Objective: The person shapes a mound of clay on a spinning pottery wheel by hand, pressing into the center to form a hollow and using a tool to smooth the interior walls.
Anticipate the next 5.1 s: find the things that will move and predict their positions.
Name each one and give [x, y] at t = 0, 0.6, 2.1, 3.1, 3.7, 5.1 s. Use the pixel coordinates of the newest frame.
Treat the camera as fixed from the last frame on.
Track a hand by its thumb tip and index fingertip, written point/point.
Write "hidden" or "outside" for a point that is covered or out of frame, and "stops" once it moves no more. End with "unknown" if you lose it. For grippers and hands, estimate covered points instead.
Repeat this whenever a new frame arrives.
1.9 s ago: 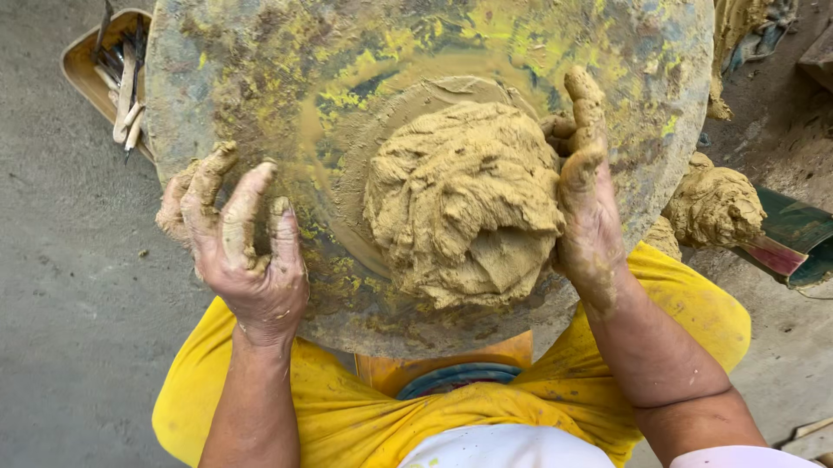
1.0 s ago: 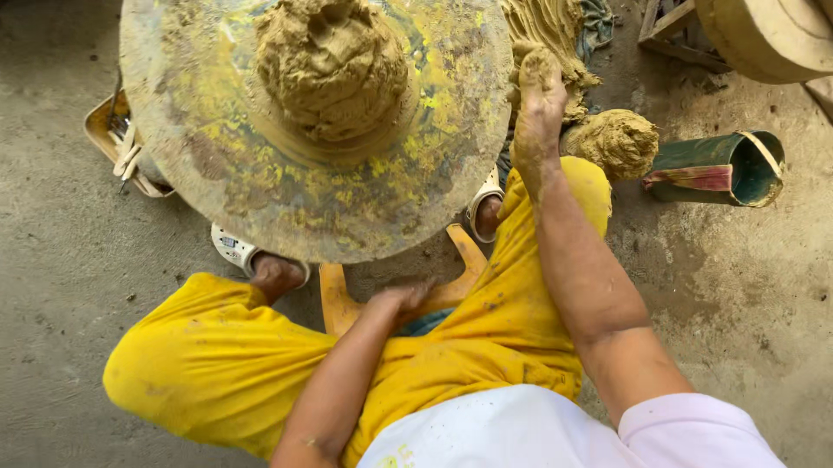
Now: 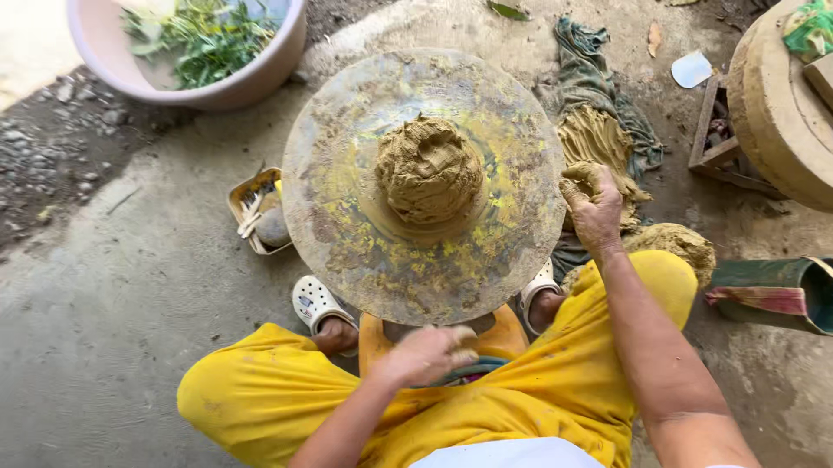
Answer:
round paint-stained pottery wheel: [424, 186] [424, 186] [424, 196] [430, 194] [421, 192] [421, 207]
left hand: [473, 359]/[469, 336] [417, 335]/[420, 315] [285, 209]/[233, 211] [392, 319]/[373, 257] [467, 353]/[457, 301] [439, 329]/[423, 300]
right hand: [560, 184]/[570, 169] [529, 199]/[536, 192] [531, 154]/[546, 142] [459, 50]/outside [435, 104]/[418, 61] [417, 59]/[441, 8]

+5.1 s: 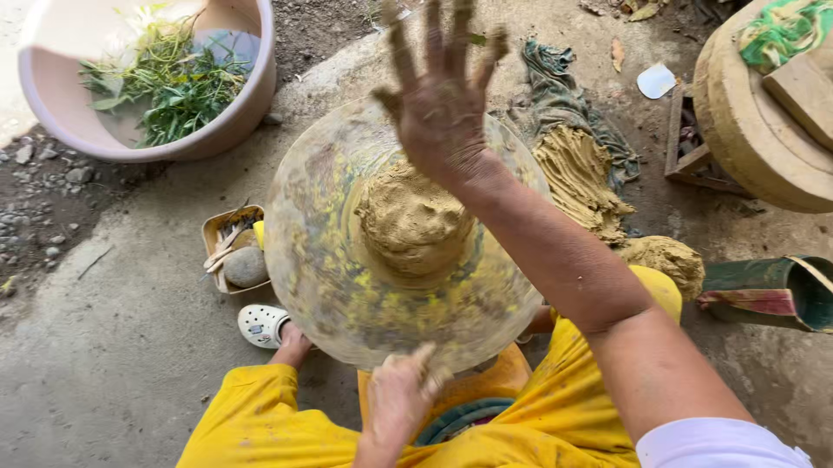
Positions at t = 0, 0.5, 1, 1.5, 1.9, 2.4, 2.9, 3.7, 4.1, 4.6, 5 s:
round paint-stained pottery wheel: [409, 237] [407, 221] [402, 226] [403, 230] [405, 220] [409, 234] [409, 218] [410, 218] [392, 220] [400, 211] [394, 216]
mound of ochre clay: [414, 221] [414, 221] [400, 219] [407, 222] [398, 216] [403, 211] [403, 211] [403, 209] [397, 204] [402, 197] [396, 201]
left hand: [444, 370]/[423, 339] [327, 303]/[280, 306] [313, 318]/[267, 319] [311, 343]/[281, 339] [366, 338]/[336, 347] [398, 345]/[389, 348] [461, 377]/[445, 368] [469, 397]/[459, 384] [275, 280]/[258, 278] [324, 310]/[292, 322] [276, 262]/[263, 262]
right hand: [386, 91]/[406, 37] [386, 105]/[409, 41] [382, 146]/[369, 104] [335, 153]/[300, 100] [348, 149]/[335, 99] [365, 148]/[365, 93] [367, 142]/[381, 80] [385, 165]/[380, 113] [450, 150]/[490, 111] [409, 169]/[454, 142] [413, 150]/[444, 150]

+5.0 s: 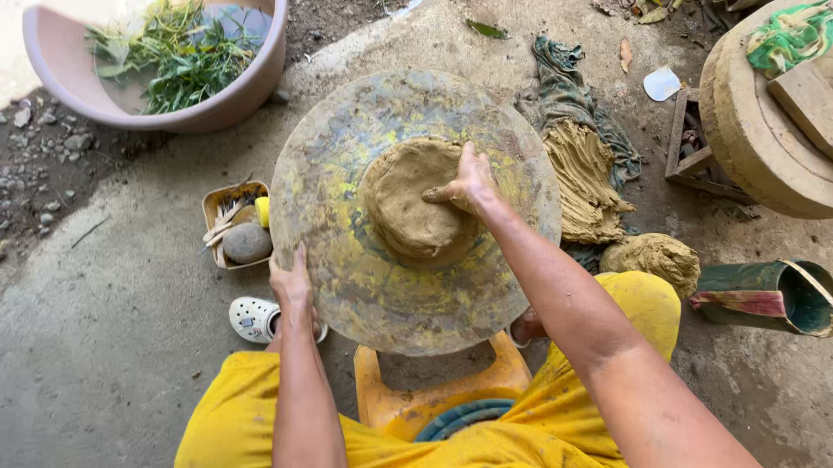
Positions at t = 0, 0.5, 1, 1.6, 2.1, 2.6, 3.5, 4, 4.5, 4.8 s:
left hand: [296, 246]/[281, 245] [347, 306]/[317, 318] [288, 264]/[250, 270] [343, 299]/[317, 309] [303, 262]/[285, 270] [340, 302]/[311, 310] [374, 324]/[354, 327] [306, 301]/[309, 299] [307, 300]/[287, 309] [312, 291]/[309, 291]
right hand: [440, 149]/[468, 152] [435, 184]/[448, 148] [425, 192]/[469, 122] [442, 161]/[441, 143] [434, 191]/[460, 135] [440, 173]/[445, 138] [437, 174]/[434, 131] [427, 179]/[448, 156] [410, 210]/[437, 114] [429, 195]/[449, 144]

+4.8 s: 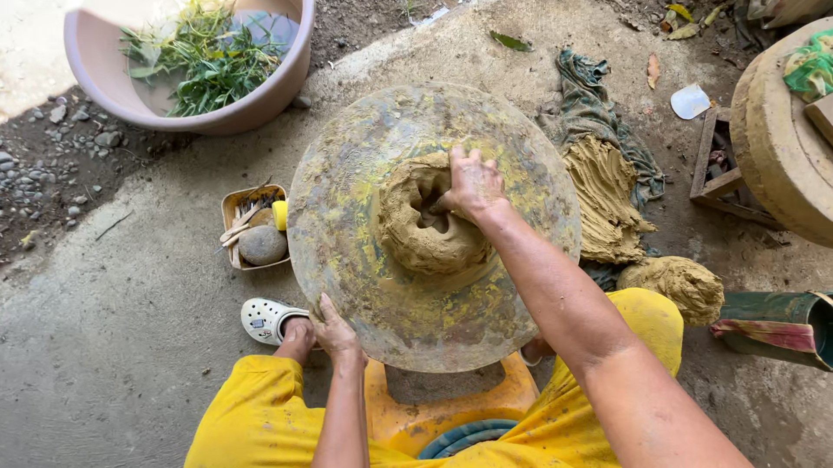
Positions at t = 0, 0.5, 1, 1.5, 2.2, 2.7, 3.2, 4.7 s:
left hand: [321, 295]/[318, 295] [319, 311]/[307, 318] [339, 328]/[335, 326] [301, 305]/[306, 303] [321, 330]/[315, 333] [354, 352]/[348, 347] [298, 308]/[298, 306] [314, 316]/[297, 323]
right hand: [439, 205]/[461, 155] [435, 212]/[445, 139] [445, 186]/[442, 159] [424, 212]/[446, 142] [422, 209]/[413, 131] [440, 196]/[430, 155] [424, 209]/[442, 129] [431, 192]/[401, 131]

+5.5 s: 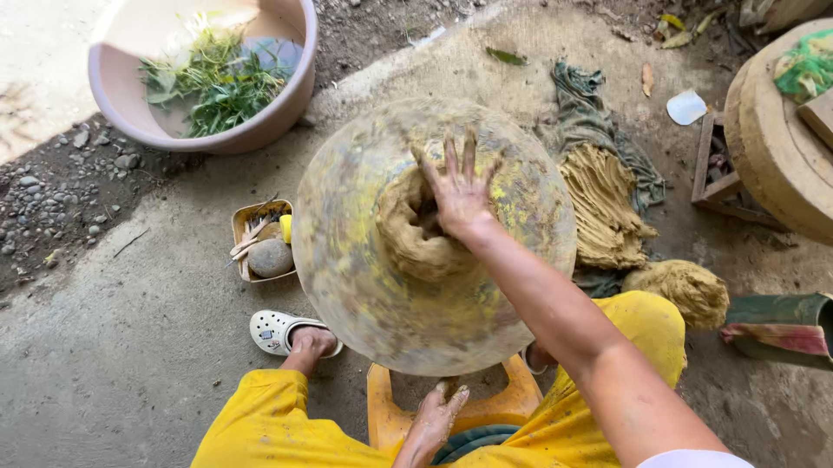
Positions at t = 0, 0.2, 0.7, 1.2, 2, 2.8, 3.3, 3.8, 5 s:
round paint-stained pottery wheel: [433, 237] [431, 229] [432, 228] [407, 221] [407, 214] [402, 212] [399, 212] [402, 211] [359, 171]
mound of ochre clay: [432, 221] [429, 215] [437, 217] [417, 207] [416, 201] [413, 197] [410, 196] [407, 198] [410, 180]
left hand: [469, 384]/[459, 371] [472, 396]/[463, 381] [464, 385]/[469, 368] [322, 296]/[292, 309] [366, 317]/[332, 332] [319, 295]/[301, 306] [306, 291]/[285, 296] [461, 378]/[456, 363] [441, 371]/[435, 355]
right hand: [436, 210]/[415, 146] [440, 192]/[411, 136] [440, 175]/[461, 119] [481, 232]/[475, 209] [471, 239]/[469, 210] [469, 238]/[470, 211] [461, 245]/[463, 223] [455, 249]/[459, 226] [733, 255]/[766, 228]

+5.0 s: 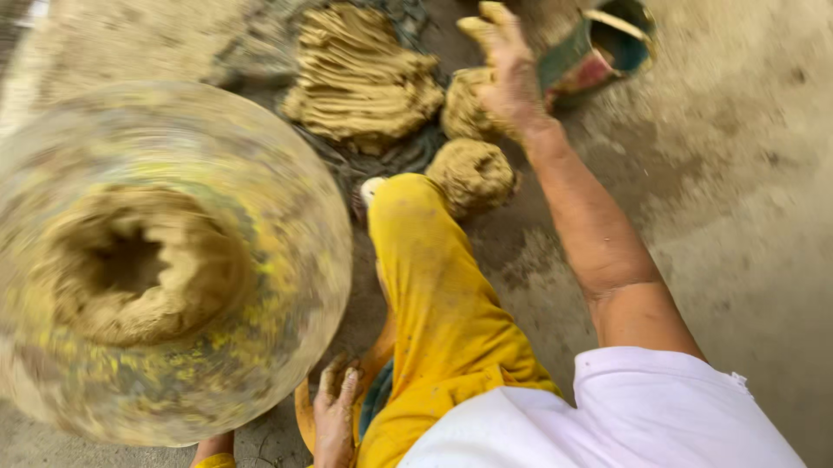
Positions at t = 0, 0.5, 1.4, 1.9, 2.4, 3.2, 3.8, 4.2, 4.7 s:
round paint-stained pottery wheel: [150, 264] [150, 264] [150, 264] [150, 264] [150, 264] [214, 228] [259, 234] stops
mound of ochre clay: [141, 265] [141, 265] [141, 265] [141, 265] [141, 265] [141, 265] [214, 245] stops
green bucket with handle: [596, 55] [596, 55] [595, 140] [572, 225] [540, 239] [540, 239] hidden hidden hidden
left hand: [352, 370]/[345, 355] [352, 359]/[345, 347] [323, 376]/[314, 360] [344, 348]/[336, 329] [331, 395]/[318, 374] [100, 382]/[112, 374] [401, 320]/[399, 311] [398, 335]/[398, 321] [149, 366]/[125, 396]
right hand: [471, 70]/[467, 28] [609, 87]/[638, 63] [615, 133]/[619, 124] [612, 220]/[613, 213] [512, 241]/[511, 234] [417, 112]/[390, 87] [189, 226]/[163, 179] [204, 220]/[191, 170] [198, 228]/[188, 172]

